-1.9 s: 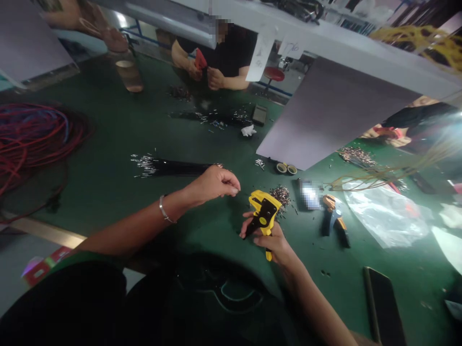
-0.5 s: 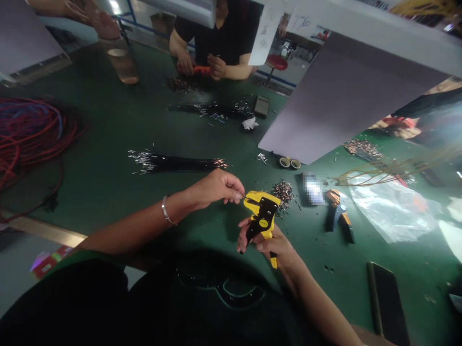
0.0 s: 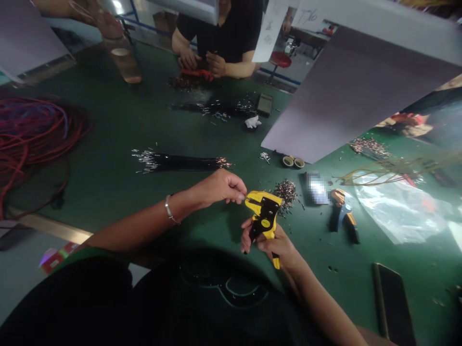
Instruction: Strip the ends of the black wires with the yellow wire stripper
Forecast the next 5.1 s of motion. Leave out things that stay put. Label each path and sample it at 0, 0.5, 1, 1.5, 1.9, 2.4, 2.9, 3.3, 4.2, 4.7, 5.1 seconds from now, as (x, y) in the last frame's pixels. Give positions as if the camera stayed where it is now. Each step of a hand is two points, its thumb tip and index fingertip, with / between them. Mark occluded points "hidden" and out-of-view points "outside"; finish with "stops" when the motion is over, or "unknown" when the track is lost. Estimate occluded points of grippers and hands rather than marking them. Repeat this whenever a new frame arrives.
thin black wire: (242, 195) (241, 197) (241, 196) (241, 194) (243, 189) (246, 189) (247, 186) (249, 188) (245, 189) (243, 193) (243, 194)
left hand: (244, 199)/(246, 198) (242, 201)/(245, 200) (242, 201)/(245, 200) (241, 196)/(246, 195) (242, 196)/(248, 188) (245, 192)/(251, 186) (246, 190)/(251, 184) (246, 192)/(253, 184) (248, 192)/(249, 189) (249, 193)/(248, 193) (249, 194)/(246, 192)
right hand: (258, 248)/(246, 227) (255, 246)/(247, 230) (254, 245)/(253, 239) (255, 244)/(256, 238) (257, 242)/(258, 235) (256, 243)/(257, 236) (257, 237)/(259, 231) (254, 240)/(256, 234) stops

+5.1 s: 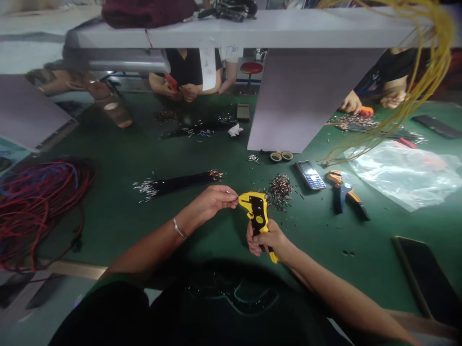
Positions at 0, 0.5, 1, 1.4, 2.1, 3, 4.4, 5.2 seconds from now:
yellow and black wire stripper: (258, 214) (261, 213) (270, 208) (279, 203) (294, 199) (285, 202) (255, 213) (252, 218)
thin black wire: (234, 199) (235, 200) (233, 198) (236, 197) (245, 209) (243, 209) (241, 214) hidden
left hand: (238, 198)/(237, 197) (237, 199)/(235, 198) (235, 198)/(233, 197) (238, 197)/(236, 196) (249, 210)/(250, 212) (246, 210)/(248, 212) (248, 217)/(249, 221) (255, 224)/(246, 227)
right hand: (254, 243)/(254, 236) (257, 243)/(256, 235) (269, 236)/(265, 227) (271, 229)/(266, 217) (280, 223)/(273, 205) (273, 228)/(265, 209) (258, 231)/(253, 213) (260, 230)/(259, 225)

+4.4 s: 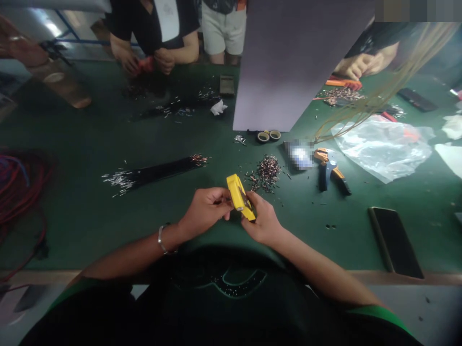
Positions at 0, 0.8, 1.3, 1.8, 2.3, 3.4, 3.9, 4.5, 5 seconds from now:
yellow and black wire stripper: (241, 199) (238, 205) (238, 206) (240, 205) (238, 203) (245, 200) (255, 191) (248, 196) (244, 199)
thin black wire: (226, 202) hidden hidden hidden hidden (236, 200) (237, 194) (243, 198) (237, 193)
left hand: (233, 205)/(235, 209) (241, 212)/(231, 216) (236, 213)/(230, 217) (233, 213)/(230, 217) (231, 212)/(226, 217) (240, 203)/(238, 205) (236, 195)/(240, 193) (242, 204)/(251, 204) (237, 193)/(239, 198)
right hand: (245, 217)/(239, 199) (247, 216)/(245, 211) (247, 216)/(247, 213) (248, 216)/(248, 216) (247, 215)/(249, 215) (242, 220)/(241, 214) (248, 215)/(248, 209) (244, 221)/(243, 216) (239, 220)/(241, 214)

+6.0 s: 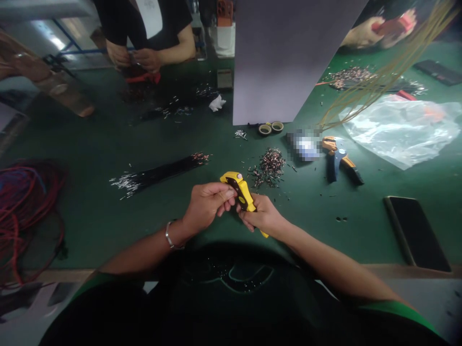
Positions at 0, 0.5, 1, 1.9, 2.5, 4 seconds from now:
yellow and black wire stripper: (243, 196) (256, 186) (249, 192) (247, 197) (240, 197) (251, 194)
thin black wire: (232, 193) (225, 182) (228, 184) (232, 189) (232, 192) (232, 188)
left hand: (234, 192)/(235, 199) (228, 180)/(228, 186) (231, 181)/(232, 187) (237, 190)/(238, 193) (236, 193)/(238, 199) (236, 187)/(237, 194)
right hand: (243, 217)/(240, 211) (252, 209)/(250, 200) (246, 217)/(238, 205) (240, 215)/(241, 210) (244, 215)/(246, 214) (246, 219)/(241, 211)

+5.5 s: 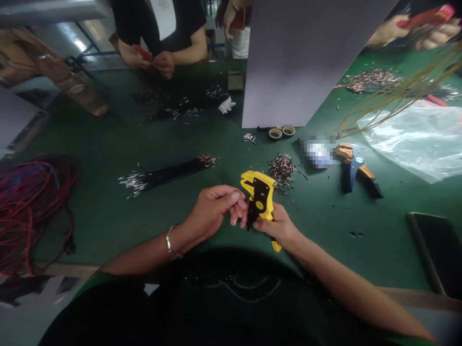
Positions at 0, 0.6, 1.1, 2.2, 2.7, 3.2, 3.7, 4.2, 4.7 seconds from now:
yellow and black wire stripper: (260, 202) (255, 206) (255, 206) (251, 202) (250, 203) (249, 203) (266, 196) (271, 192) (254, 199)
left hand: (244, 194)/(245, 200) (244, 196)/(245, 205) (245, 197)/(246, 207) (244, 196)/(243, 204) (244, 197)/(241, 206) (244, 198)/(240, 210) (240, 194)/(241, 201) (240, 195)/(240, 200) (236, 196)/(236, 201)
right hand: (252, 226)/(247, 215) (248, 229)/(244, 221) (245, 225)/(247, 221) (242, 218)/(243, 217) (242, 219)/(245, 218) (246, 220)/(252, 222) (251, 213)/(255, 211) (257, 214)/(254, 200) (253, 210)/(254, 201)

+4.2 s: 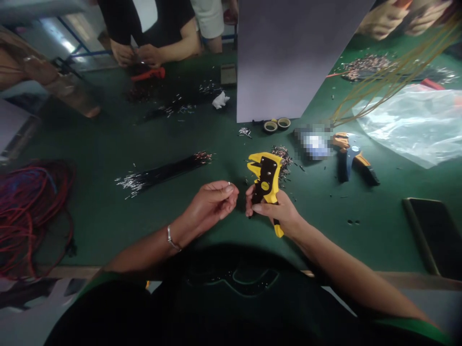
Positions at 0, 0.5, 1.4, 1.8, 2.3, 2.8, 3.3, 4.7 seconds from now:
yellow and black wire stripper: (266, 185) (250, 193) (245, 209) stops
thin black wire: (232, 187) (225, 188) (240, 202) (243, 204) (245, 206) (246, 206) (247, 206) (243, 204)
left hand: (235, 189)/(235, 194) (230, 190)/(231, 196) (242, 197)/(241, 203) (245, 201)/(244, 207) (250, 206)/(246, 214) (249, 206)/(247, 212) (250, 207)/(247, 213) (242, 208)/(242, 209)
right hand: (252, 207)/(249, 194) (249, 204)/(251, 195) (246, 215)/(245, 207) (251, 212)/(250, 213) (254, 208)/(253, 213) (252, 206)/(253, 212) (253, 206)/(254, 214) (256, 201)/(251, 203)

